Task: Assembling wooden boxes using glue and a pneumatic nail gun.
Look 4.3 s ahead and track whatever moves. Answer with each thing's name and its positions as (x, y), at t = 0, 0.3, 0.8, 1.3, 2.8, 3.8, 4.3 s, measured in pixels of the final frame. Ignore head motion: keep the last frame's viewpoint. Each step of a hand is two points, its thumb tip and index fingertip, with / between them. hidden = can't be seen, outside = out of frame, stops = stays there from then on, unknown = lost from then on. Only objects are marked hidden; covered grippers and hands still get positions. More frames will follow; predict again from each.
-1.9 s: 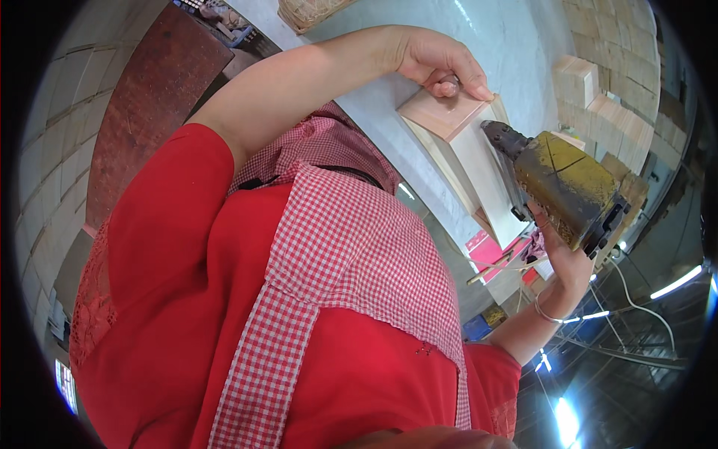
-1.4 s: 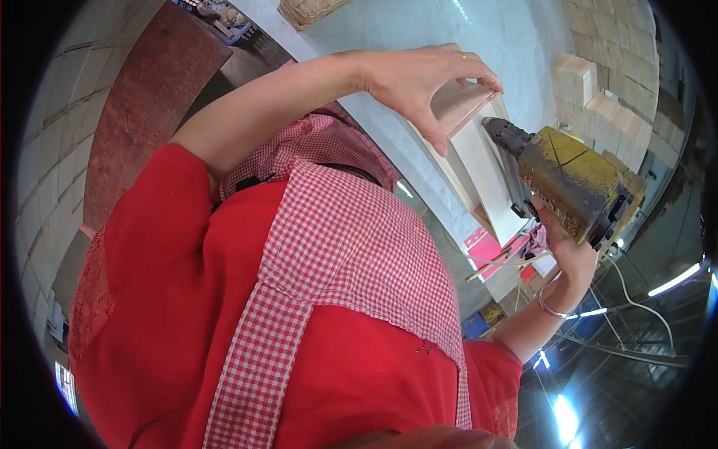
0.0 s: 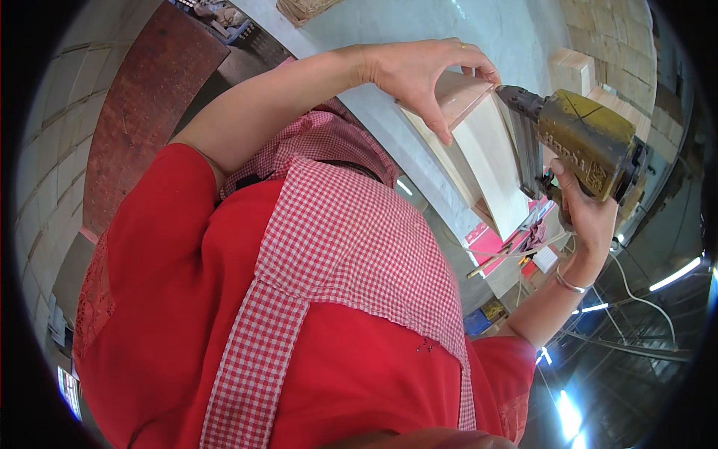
rectangular wooden box frame: (478, 157) (478, 154) (473, 159) (471, 159) (446, 91) (452, 90) (455, 82)
yellow pneumatic nail gun: (581, 141) (578, 167) (552, 180) (548, 183) (506, 231) stops
white glue bottle with red nozzle: hidden hidden hidden hidden (541, 193) (541, 193) (525, 172)
left hand: (440, 136)/(494, 82) (438, 138)/(484, 69) (444, 97)/(479, 69) (444, 101)/(477, 68) (388, 10)/(381, 20) outside (441, 2)/outside
right hand: (551, 166)/(569, 148) (544, 194)/(568, 172) (524, 211)/(547, 181) (519, 211)/(545, 184) (483, 201)/(474, 183) (532, 176)/(505, 156) (527, 170)/(530, 181)

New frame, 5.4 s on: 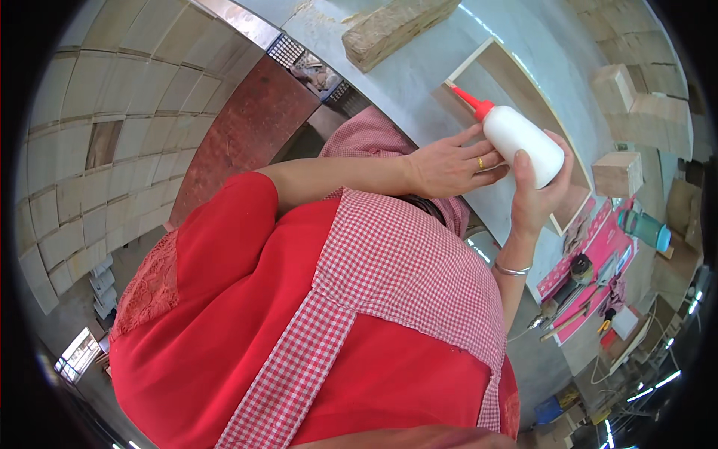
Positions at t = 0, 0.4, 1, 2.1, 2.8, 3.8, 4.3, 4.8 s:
white glue bottle with red nozzle: (518, 141) (513, 129) (533, 101) (587, 163) (603, 223) (584, 273) (542, 175) (525, 143)
left hand: (479, 181)/(501, 171) (477, 182)/(499, 172) (476, 180)/(499, 170) (474, 176)/(493, 165) (464, 172)/(487, 159) (465, 170)/(489, 159) (464, 191)/(480, 180) (462, 193)/(474, 181)
right hand: (517, 151)/(548, 134) (512, 138)/(545, 124) (533, 103)/(559, 108) (591, 159)/(600, 170) (612, 221)/(614, 229) (591, 273)/(593, 278) (550, 174)/(561, 173) (530, 137)/(545, 140)

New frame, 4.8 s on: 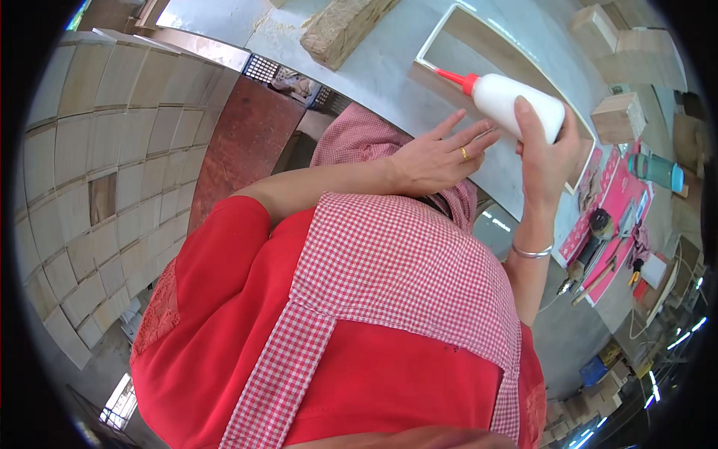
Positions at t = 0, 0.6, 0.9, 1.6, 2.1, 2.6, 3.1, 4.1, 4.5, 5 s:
white glue bottle with red nozzle: (514, 107) (578, 187) (594, 220) (605, 233) (603, 231) (595, 232) (619, 219) (614, 174) stops
left hand: (463, 171)/(473, 156) (464, 175)/(474, 163) (458, 176)/(474, 162) (456, 178)/(475, 164) (459, 176)/(478, 167) (457, 179)/(476, 168) (455, 182)/(475, 172) (448, 170)/(474, 169) (433, 165)/(457, 159) (440, 160)/(463, 150)
right hand: (519, 99)/(536, 100) (586, 183)/(590, 184) (603, 217)/(606, 218) (611, 233)/(613, 235) (610, 236)/(609, 230) (599, 232)/(601, 227) (613, 224)/(616, 232) (490, 310)/(472, 324) (486, 297)/(470, 323) (493, 307)/(482, 321)

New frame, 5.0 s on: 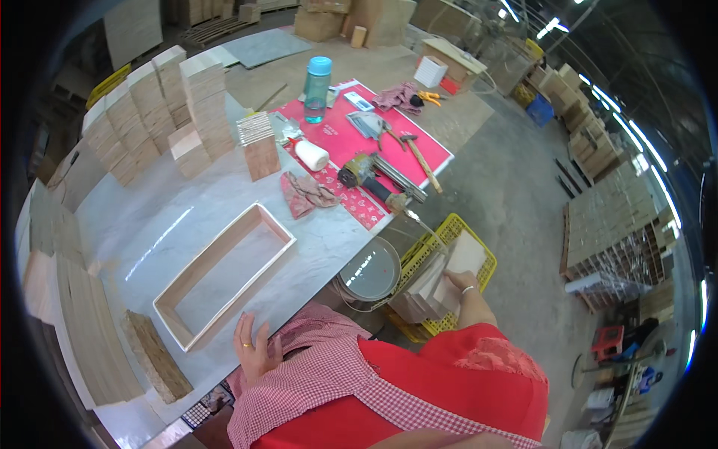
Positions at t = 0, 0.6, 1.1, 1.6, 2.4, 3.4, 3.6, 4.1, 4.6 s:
rectangular wooden box frame: (224, 275) (224, 275) (224, 275) (224, 275) (224, 275) (246, 306) (246, 306) (254, 291) (262, 276)
yellow pneumatic nail gun: (368, 180) (368, 180) (368, 180) (368, 180) (368, 180) (368, 180) (368, 180) (363, 173) (374, 151)
thin rectangular wooden panel: (462, 263) (247, 197) (201, 296) (202, 295) (209, 293) (220, 283) (220, 282) (221, 281) (207, 279)
left hand: (273, 341)/(263, 326) (198, 359)/(187, 357) (198, 350)/(182, 348) (194, 350)/(184, 348) (192, 355)/(181, 352) (190, 357)/(180, 356) (191, 359)/(182, 358) (203, 342)/(177, 331) (269, 263)/(235, 233)
right hand: (445, 272)/(461, 279) (318, 227)/(282, 173) (265, 260)/(202, 242) (264, 261)/(208, 241) (251, 268)/(206, 258) (303, 241)/(304, 233) (302, 241)/(307, 238) (369, 190)/(377, 167) (381, 176)/(388, 160)

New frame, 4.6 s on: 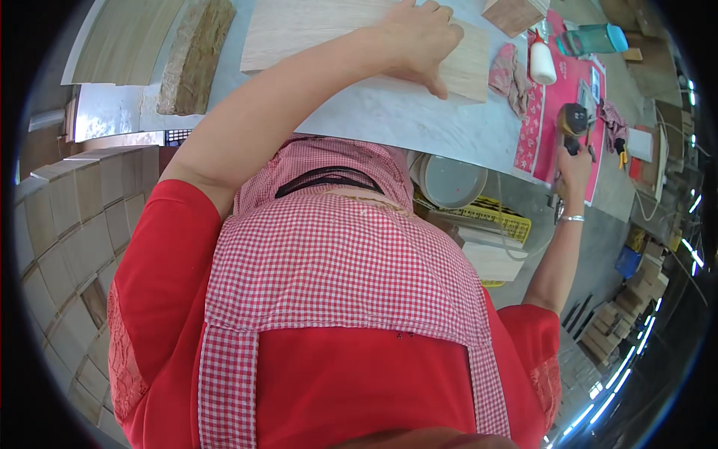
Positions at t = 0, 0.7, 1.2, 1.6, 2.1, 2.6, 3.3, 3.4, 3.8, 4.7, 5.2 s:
rectangular wooden box frame: (404, 79) (410, 82) (407, 82) (347, 78) (354, 77) (351, 78) (323, 70) (324, 69) (333, 63) (384, 50) (387, 69)
yellow pneumatic nail gun: (573, 126) (550, 124) (544, 122) (500, 98) (480, 82) (480, 81) (422, 73) (423, 73) (443, 72) (531, 142) (517, 139)
thin rectangular wooden panel: (353, 25) (343, 33) (339, 34) (346, 45) (358, 39) (350, 41) (359, 34) (360, 33) (376, 26) (417, 21) (430, 48)
left hand: (433, 79)/(437, 23) (436, 82)/(441, 32) (431, 90)/(437, 32) (260, 76)/(271, 22) (286, 59)/(290, 16) (275, 66)/(279, 19) (318, 89)/(311, 35) (322, 89)/(314, 35) (334, 78)/(327, 23) outside outside
right hand: (557, 145)/(572, 143) (531, 151)/(545, 134) (525, 144)/(532, 146) (489, 128)/(501, 124) (467, 121)/(483, 120) (465, 114)/(486, 114) (424, 137)/(442, 95) (425, 136)/(442, 91) (434, 132)/(452, 103) (518, 168)/(536, 150) (502, 171)/(521, 146)

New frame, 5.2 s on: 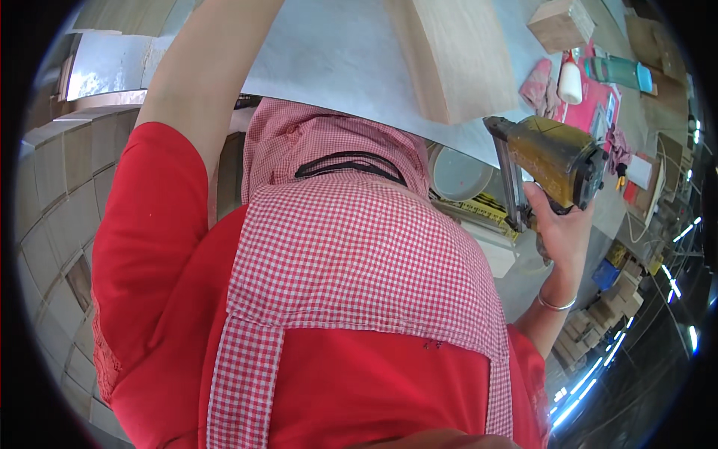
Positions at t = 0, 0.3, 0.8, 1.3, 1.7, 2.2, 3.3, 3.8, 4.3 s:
rectangular wooden box frame: (417, 56) (417, 61) (417, 64) (408, 64) (455, 108) (470, 113) (428, 93) (389, 87) (326, 43)
yellow pneumatic nail gun: (550, 159) (554, 151) (553, 149) (574, 155) (581, 168) (579, 170) (534, 136) (554, 136) (448, 72)
thin rectangular wooden panel: (466, 45) (463, 48) (463, 50) (429, 35) (468, 64) (488, 73) (456, 55) (398, 42) (386, 23)
left hand: outside outside outside outside (438, 98)/(460, 39) (456, 93)/(470, 55) (406, 73)/(417, 32) (342, 85)/outside (344, 78)/outside
right hand: (527, 184)/(546, 164) (536, 175)/(547, 163) (535, 172)/(543, 162) (552, 168)/(560, 166) (557, 184)/(561, 189) (554, 184)/(557, 190) (504, 163)/(518, 156) (513, 166)/(538, 145) (415, 123)/(443, 97)

